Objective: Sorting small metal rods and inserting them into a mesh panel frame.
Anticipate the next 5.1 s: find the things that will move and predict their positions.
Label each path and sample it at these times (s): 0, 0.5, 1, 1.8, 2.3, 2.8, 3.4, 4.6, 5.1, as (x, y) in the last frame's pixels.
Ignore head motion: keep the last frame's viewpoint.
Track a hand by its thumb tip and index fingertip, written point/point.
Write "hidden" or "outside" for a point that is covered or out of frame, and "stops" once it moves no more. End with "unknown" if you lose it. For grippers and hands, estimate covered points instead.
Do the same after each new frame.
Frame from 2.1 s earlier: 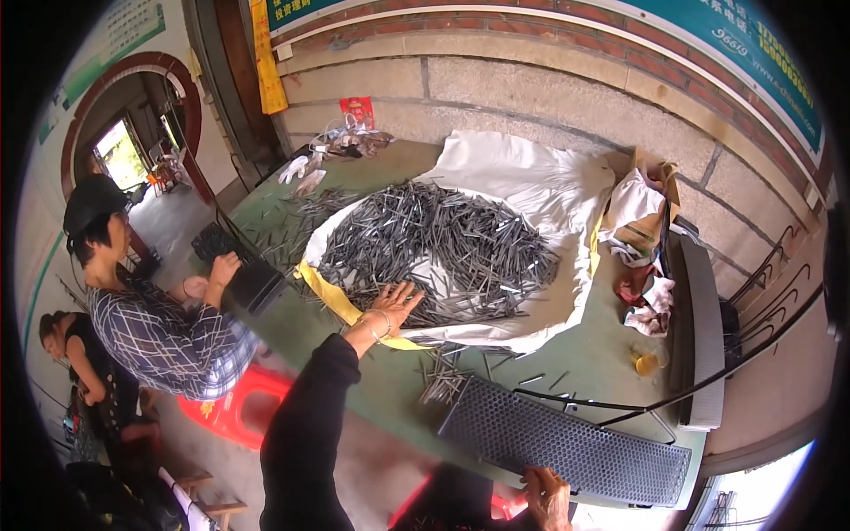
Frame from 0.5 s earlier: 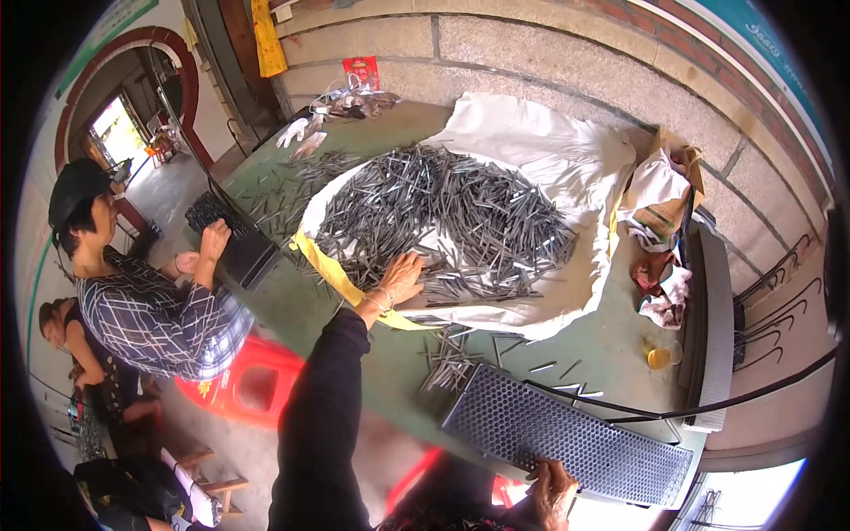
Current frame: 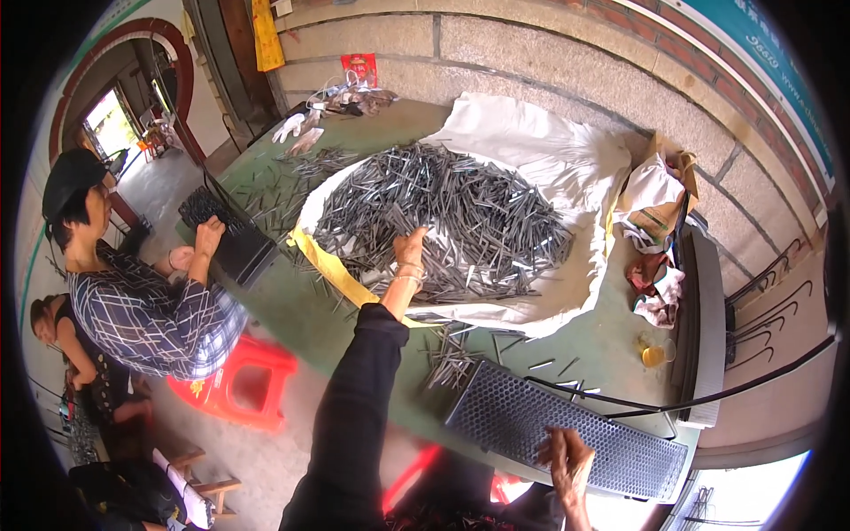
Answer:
bundle of small metal rods: (401, 222) (457, 255) (457, 277) (425, 311) (418, 327) (420, 318) (414, 313) (391, 327) (495, 391)
left hand: (421, 227)/(417, 236) (455, 229)/(463, 238) (460, 255)/(461, 256) (429, 319)/(420, 305) (434, 332)/(421, 323) (420, 299)/(425, 298) (433, 316)/(432, 306) (409, 319)/(405, 318) (501, 373)/(507, 367)
right hand: (554, 434)/(547, 433) (470, 277)/(477, 250) (458, 282)/(462, 271) (408, 307)/(413, 302) (423, 302)/(416, 308) (440, 282)/(441, 285) (427, 285)/(418, 294) (453, 315)/(446, 297) (531, 378)/(513, 366)

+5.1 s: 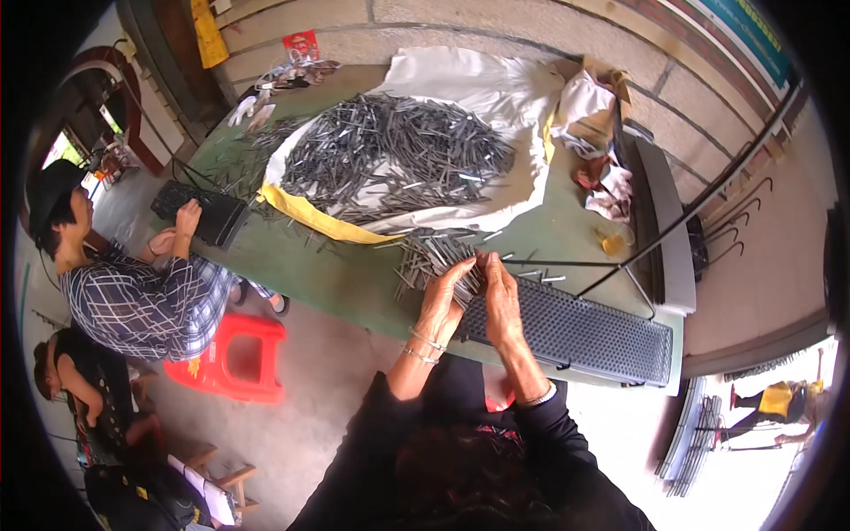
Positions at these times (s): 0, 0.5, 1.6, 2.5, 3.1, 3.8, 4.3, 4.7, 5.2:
bundle of small metal rods: (464, 280) (504, 317) (487, 326) (489, 330) (489, 332) (488, 334) (495, 334) (522, 395) (537, 400)
left hand: (465, 262)/(471, 257) (524, 324)/(522, 318) (509, 325)/(508, 322) (510, 331)/(507, 325) (504, 330)/(509, 329) (507, 331)/(509, 330) (514, 332)/(515, 331) (547, 372)/(543, 376) (559, 382)/(553, 384)
right hand: (493, 258)/(476, 255) (532, 313)/(530, 313) (522, 319)/(521, 310) (528, 324)/(525, 316) (542, 274)/(543, 271) (524, 278)/(526, 273) (528, 284)/(533, 278) (562, 327)/(553, 301) (560, 349)/(549, 358)

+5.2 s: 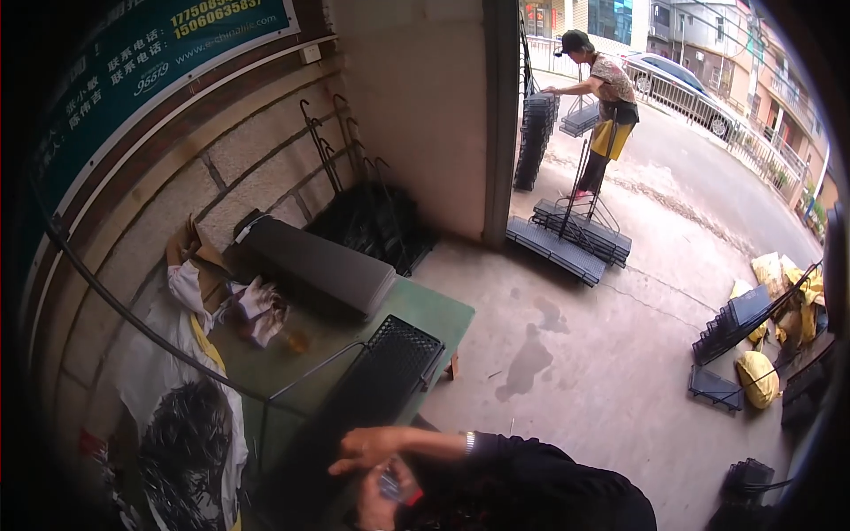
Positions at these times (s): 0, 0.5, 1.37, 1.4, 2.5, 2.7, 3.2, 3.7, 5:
bundle of small metal rods: (392, 486) (337, 438) (337, 473) (335, 478) (324, 494) (324, 497) (331, 498) (328, 501) (324, 494)
left hand: (382, 463)/(386, 464) (327, 431)/(334, 421) (343, 463)/(337, 457) (342, 464)/(337, 459) (328, 485)/(332, 481) (325, 487)/(329, 480) (325, 488)/(329, 478) (324, 490)/(328, 483) (326, 483)/(330, 477)
right hand: (333, 470)/(352, 468) (354, 395)/(332, 407) (333, 451)/(333, 454) (331, 454)/(331, 455) (321, 474)/(322, 472) (305, 463)/(308, 462) (290, 439)/(288, 435) (293, 445)/(289, 441) (320, 475)/(322, 472)

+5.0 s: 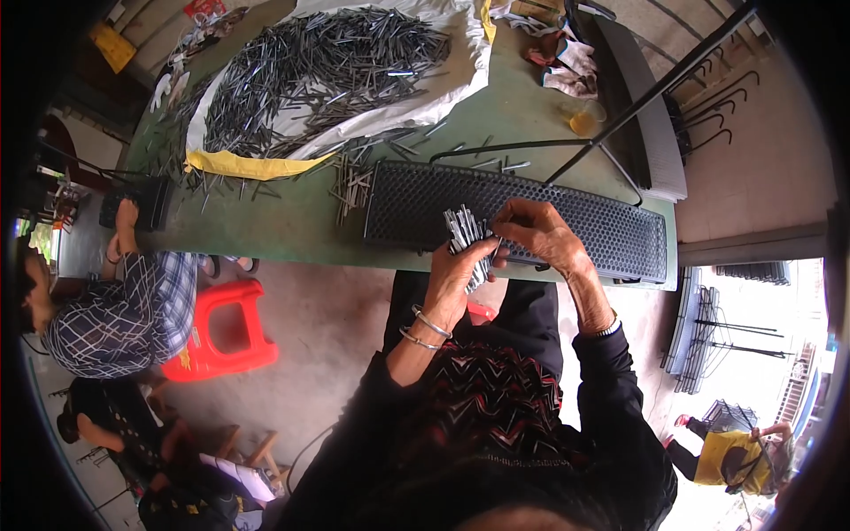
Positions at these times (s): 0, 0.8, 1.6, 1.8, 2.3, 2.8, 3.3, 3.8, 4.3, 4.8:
bundle of small metal rods: (469, 243) (464, 246) (467, 248) (468, 248) (472, 247) (471, 247) (477, 248) (475, 245) (479, 248) (488, 249)
left hand: (492, 240)/(495, 238) (486, 243)/(488, 242) (487, 242)/(490, 242) (488, 242)/(491, 242) (494, 240)/(496, 240) (493, 240)/(496, 239) (499, 239)/(503, 238) (497, 236)/(499, 235) (502, 243)/(503, 241) (510, 247)/(512, 243)
right hand: (500, 228)/(498, 226) (519, 172)/(522, 170) (512, 175)/(514, 171) (507, 177)/(508, 171) (508, 177)/(508, 170) (512, 188)/(515, 185) (539, 187)/(539, 186) (521, 172)/(525, 172) (509, 209)/(515, 211) (518, 230)/(517, 231)

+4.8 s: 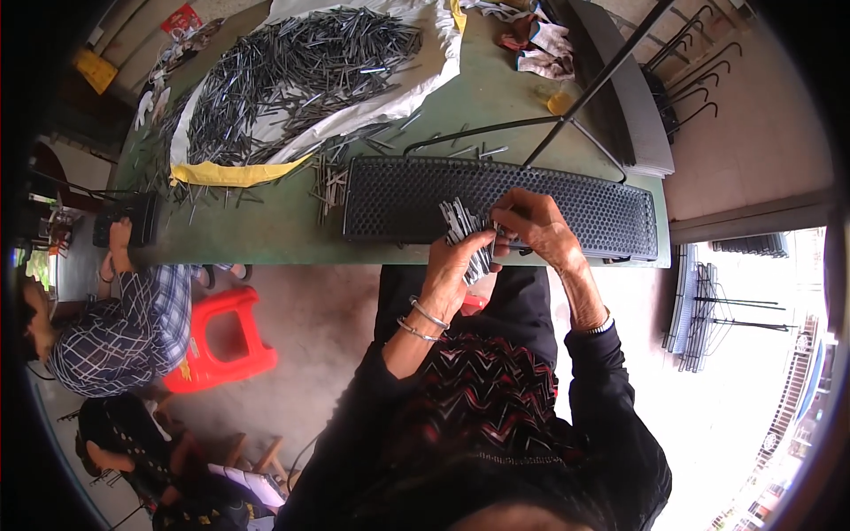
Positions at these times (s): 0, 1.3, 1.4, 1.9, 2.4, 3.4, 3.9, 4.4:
right hand: (497, 216)/(497, 217) (517, 159)/(520, 154) (517, 158)/(521, 153) (502, 170)/(503, 160) (509, 219)/(506, 216) (518, 166)/(519, 159) (516, 174)/(522, 165) (517, 219)/(515, 222)

